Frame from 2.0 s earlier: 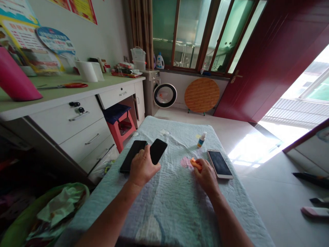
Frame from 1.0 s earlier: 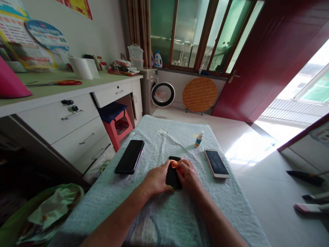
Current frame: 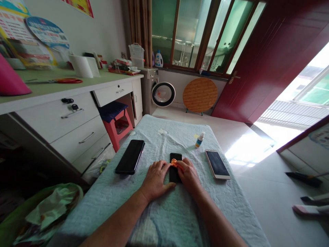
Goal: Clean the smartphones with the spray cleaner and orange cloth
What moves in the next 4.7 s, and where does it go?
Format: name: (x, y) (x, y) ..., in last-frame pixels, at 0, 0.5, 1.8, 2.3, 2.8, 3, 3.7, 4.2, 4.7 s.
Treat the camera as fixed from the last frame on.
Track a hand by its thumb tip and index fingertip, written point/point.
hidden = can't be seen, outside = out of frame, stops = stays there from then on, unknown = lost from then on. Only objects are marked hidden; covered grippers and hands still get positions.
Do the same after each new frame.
orange cloth: (175, 163) (179, 160) (177, 160) (179, 153) (167, 155) (170, 153) (176, 154) (167, 158) (168, 156)
right hand: (180, 168)/(173, 165) (182, 165)/(177, 163) (181, 163)/(177, 162) (182, 155)/(178, 154) (172, 157)/(166, 154) (175, 156)/(169, 154) (181, 157)/(175, 154) (171, 159)/(165, 158) (171, 158)/(168, 159)

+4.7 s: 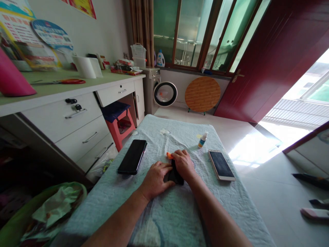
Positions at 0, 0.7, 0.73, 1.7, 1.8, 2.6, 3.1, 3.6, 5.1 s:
orange cloth: (170, 156) (172, 163) (172, 163) (179, 161) (177, 162) (184, 159) (182, 159) (182, 160) (176, 155)
right hand: (173, 159)/(170, 160) (177, 167)/(170, 162) (177, 167)/(169, 161) (179, 161)/(178, 164) (178, 162)/(176, 165) (184, 159)/(182, 160) (184, 162)/(180, 161) (184, 163)/(181, 162) (177, 156)/(172, 157)

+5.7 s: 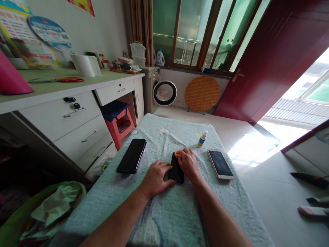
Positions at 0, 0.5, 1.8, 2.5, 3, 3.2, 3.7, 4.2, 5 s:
orange cloth: (178, 155) (183, 156) (171, 156) (180, 155) (182, 154) (177, 155) (183, 153) (177, 151) (181, 152)
right hand: (180, 157)/(176, 156) (185, 159)/(183, 157) (170, 155)/(169, 157) (181, 156)/(179, 154) (184, 156)/(182, 154) (179, 155)/(176, 155) (185, 155)/(182, 152) (179, 154)/(175, 151) (183, 153)/(181, 152)

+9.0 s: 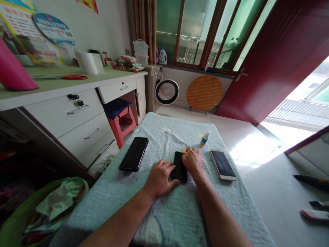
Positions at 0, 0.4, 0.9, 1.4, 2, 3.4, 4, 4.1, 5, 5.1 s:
orange cloth: (185, 153) (183, 152) (179, 155) (183, 153) (178, 159) (172, 158) (173, 160) (173, 159) (177, 151) (177, 151)
right hand: (187, 155)/(186, 153) (185, 155)/(184, 153) (181, 157)/(178, 155) (184, 154)/(181, 153) (180, 161)/(177, 161) (176, 160)/(171, 160) (176, 162)/(172, 161) (175, 161)/(172, 160) (179, 153)/(177, 153) (179, 153)/(177, 153)

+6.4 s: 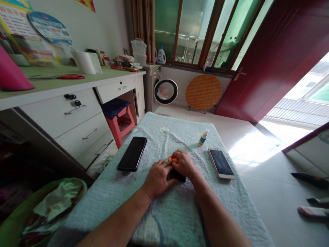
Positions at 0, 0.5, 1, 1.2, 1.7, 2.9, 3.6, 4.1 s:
orange cloth: (173, 160) (179, 151) (183, 154) (182, 156) (179, 166) (184, 148) (184, 156) (186, 170)
right hand: (175, 161)/(172, 161) (181, 154)/(179, 153) (185, 155)/(183, 154) (184, 159)/(181, 158) (181, 168)/(178, 169) (185, 150)/(183, 149) (186, 159)/(184, 157) (185, 170)/(184, 169)

